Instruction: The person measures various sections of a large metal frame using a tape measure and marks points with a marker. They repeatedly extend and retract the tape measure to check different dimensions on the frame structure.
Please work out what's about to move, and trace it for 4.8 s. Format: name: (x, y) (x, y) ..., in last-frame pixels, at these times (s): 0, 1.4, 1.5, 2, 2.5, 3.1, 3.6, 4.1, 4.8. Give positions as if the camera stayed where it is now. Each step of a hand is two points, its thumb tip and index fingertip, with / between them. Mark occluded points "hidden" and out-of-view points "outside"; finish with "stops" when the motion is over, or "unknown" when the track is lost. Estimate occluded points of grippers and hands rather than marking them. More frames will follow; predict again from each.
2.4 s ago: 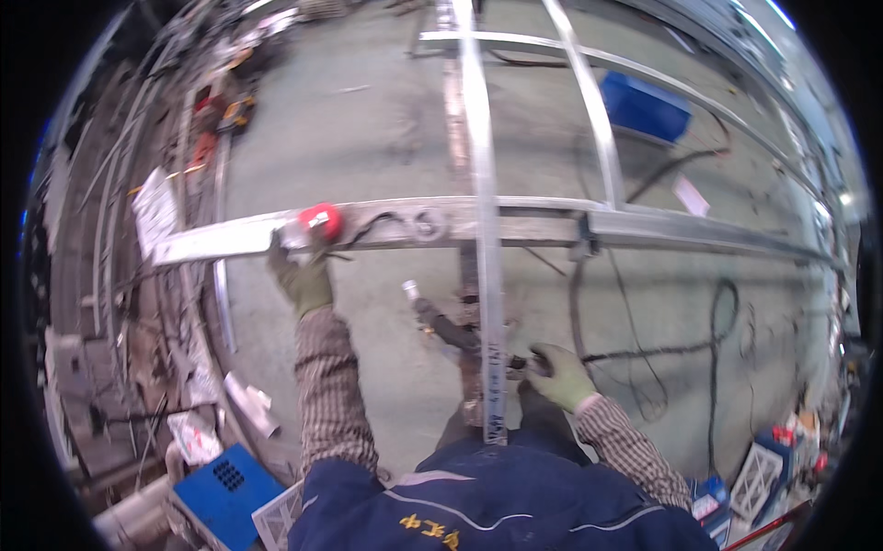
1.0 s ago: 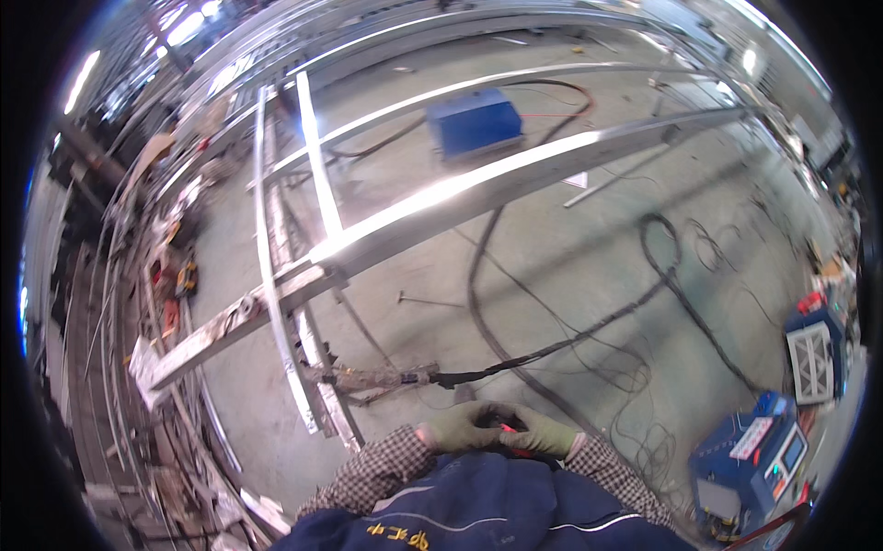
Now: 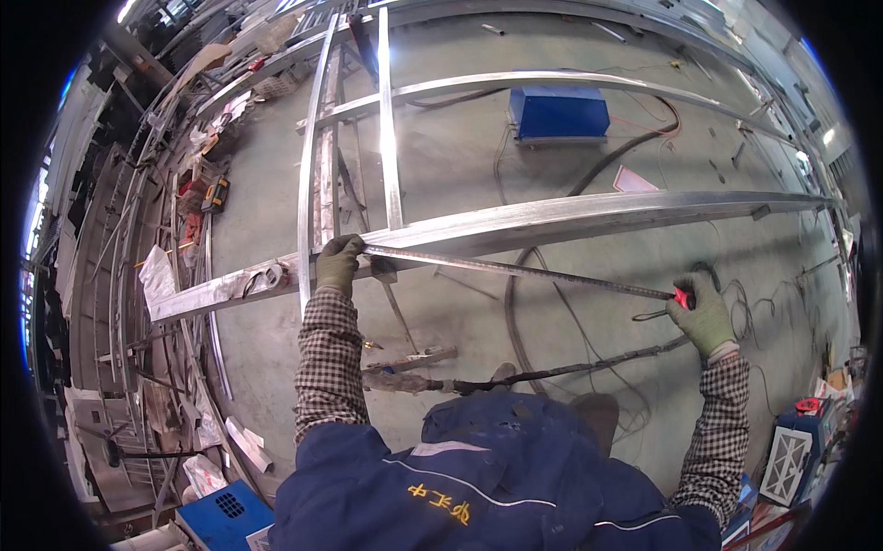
red tape measure: (683, 296) (768, 191) (779, 190) (791, 192) (799, 197) (816, 200) (828, 199) (832, 202) (834, 202)
left hand: (359, 238)/(357, 237) (687, 193)/(684, 173) (715, 199)/(711, 175) (768, 209)/(761, 188) (781, 215)/(778, 193) (805, 211)/(805, 198) (820, 211)/(820, 200) (825, 210)/(823, 199) (828, 208)/(826, 200)
right hand: (673, 305)/(680, 284) (764, 196)/(761, 195) (773, 195)/(771, 194) (788, 197)/(786, 196) (802, 202)/(800, 201) (818, 203)/(816, 202) (828, 203)/(826, 200) stops

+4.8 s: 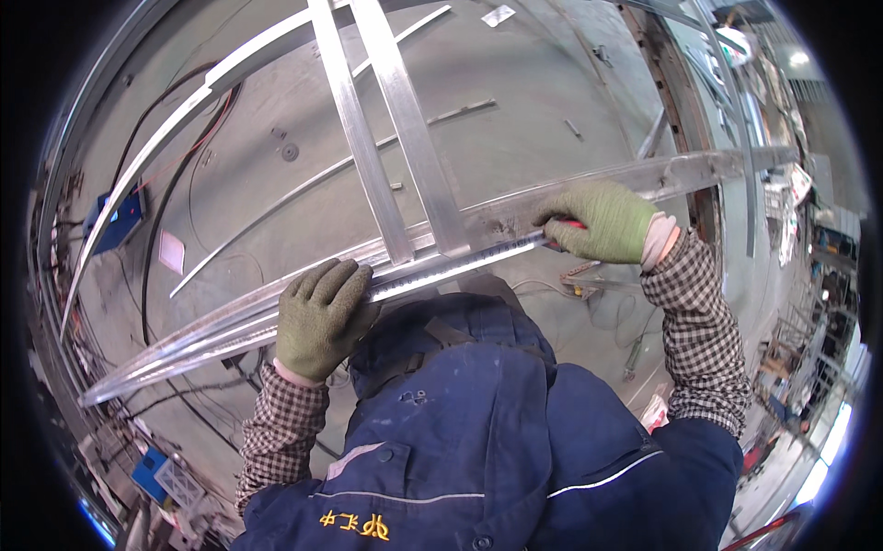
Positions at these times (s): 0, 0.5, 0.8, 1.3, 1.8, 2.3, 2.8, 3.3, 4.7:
red tape measure: (567, 227) (571, 236) (573, 235) (575, 228) (576, 226) (580, 233) (601, 229) (598, 204) (594, 224)
left hand: (370, 308)/(367, 272) (383, 316)/(379, 279) (391, 309)/(383, 278) (392, 303)/(386, 276) (388, 297)/(387, 273) (387, 299)/(381, 280) (392, 330)/(352, 318) (424, 296)/(391, 267) (409, 307)/(395, 280)
right hand: (555, 229)/(545, 219) (565, 238)/(549, 231) (568, 238)/(557, 229) (575, 233)/(564, 230) (578, 228)/(565, 222) (578, 240)/(569, 223) (597, 223)/(588, 208) (594, 205)/(588, 192) (594, 231)/(579, 212)

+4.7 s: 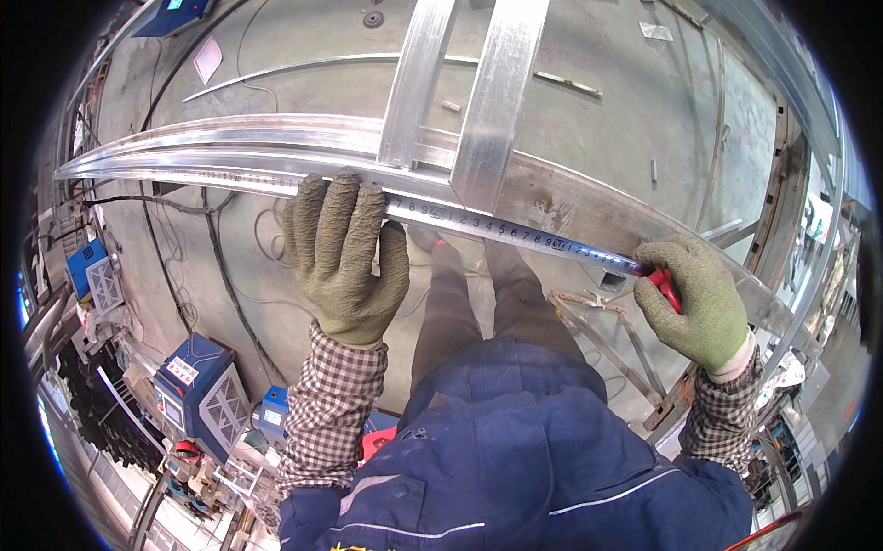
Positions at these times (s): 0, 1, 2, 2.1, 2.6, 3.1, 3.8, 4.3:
red tape measure: (662, 285) (657, 290) (371, 306) (312, 302) (227, 313) (204, 333) (164, 363) (137, 346)
left hand: (374, 229)/(375, 185) (390, 216)/(388, 179) (233, 307)/(210, 286) (216, 306)/(207, 289) (207, 293)/(217, 283) (191, 320)/(198, 314) (153, 346)/(159, 339) (130, 333)/(135, 328)
right hand: (646, 289)/(646, 256) (644, 297)/(641, 253) (329, 296)/(350, 271) (275, 296)/(296, 275) (205, 313)/(220, 316) (164, 334)/(176, 320) (107, 356)/(112, 355) (80, 337)/(82, 340)

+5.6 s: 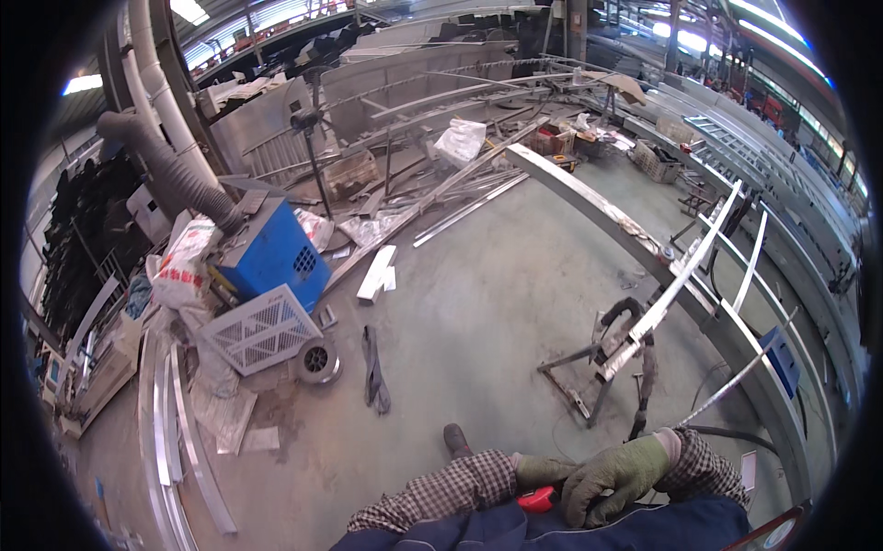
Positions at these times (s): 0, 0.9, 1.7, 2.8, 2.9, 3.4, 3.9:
red tape measure: (537, 499) (449, 220) (465, 143) (551, 104) (560, 105) (613, 102) (642, 113)
black marker pen: hidden hidden hidden hidden hidden (631, 94) (648, 123)
left hand: (582, 479)/(596, 484) (479, 209)/(488, 227) (487, 145)/(487, 155) (568, 108)/(563, 113) (575, 109)/(571, 113) (623, 105)/(620, 106) (651, 117)/(648, 122)
right hand: (596, 524)/(577, 525) (473, 164)/(459, 167) (474, 104)/(471, 106) (558, 74)/(558, 74) (566, 76)/(566, 76) (638, 95)/(637, 96) (646, 119)/(649, 126)

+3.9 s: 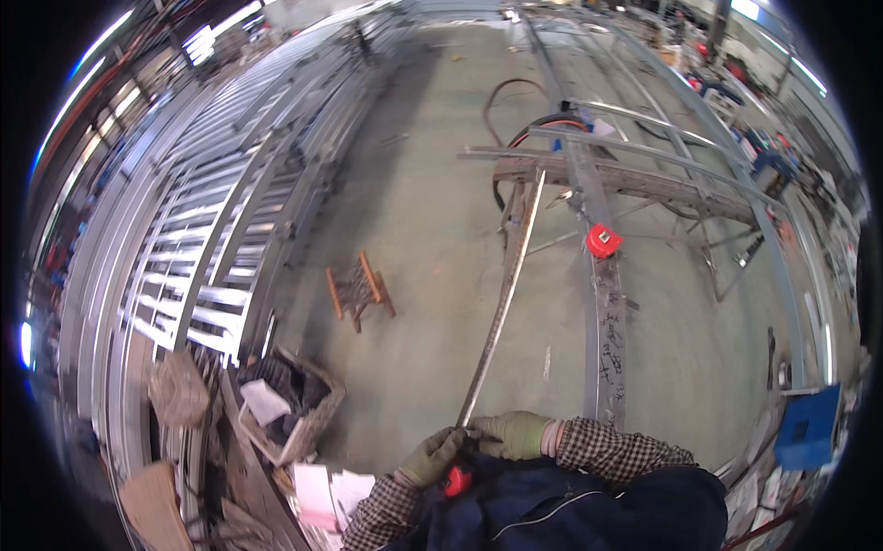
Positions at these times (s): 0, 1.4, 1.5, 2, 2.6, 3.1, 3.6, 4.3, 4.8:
red tape measure: (455, 481) (382, 127) (389, 119) (417, 81) (462, 33) (491, 37) (509, 40) (518, 61) (534, 54)
black marker pen: (483, 437) hidden hidden hidden (488, 32) (515, 42) (532, 47) (529, 81) (563, 130)
left hand: (461, 439)/(476, 439) (406, 114)/(402, 127) (411, 107)/(407, 118) (435, 75)/(431, 82) (477, 29)/(472, 37) (508, 36)/(500, 41) (526, 41)/(519, 44) (531, 68)/(522, 72) (541, 66)/(533, 66)
right hand: (478, 451)/(473, 431) (403, 137)/(408, 141) (410, 132)/(413, 134) (435, 85)/(440, 90) (500, 27)/(493, 34) (521, 39)/(519, 45) (540, 45)/(539, 51) (535, 82)/(536, 82) (567, 131)/(571, 130)

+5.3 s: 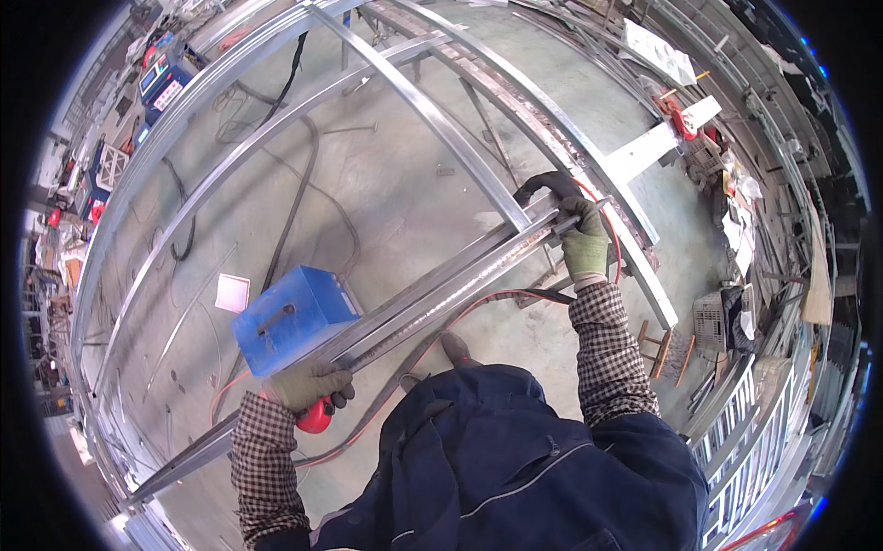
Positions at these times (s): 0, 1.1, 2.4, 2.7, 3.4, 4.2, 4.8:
red tape measure: (316, 415) (314, 427) (186, 507) (172, 513) (153, 511) (136, 506) (134, 506)
black marker pen: (578, 219) hidden (140, 441) (130, 470) (121, 482) (122, 493) (133, 511)
left hand: (352, 376)/(349, 393) (286, 441)/(284, 435) (180, 503)/(184, 497) (166, 509)/(169, 503) (147, 506)/(151, 502) (133, 500)/(135, 497) (131, 497)/(133, 496)
right hand: (560, 223)/(564, 202) (576, 170)/(574, 149) (140, 440)/(132, 435) (135, 471)/(126, 467) (124, 483)/(117, 480) (123, 490)/(117, 486) (130, 509)/(130, 502)

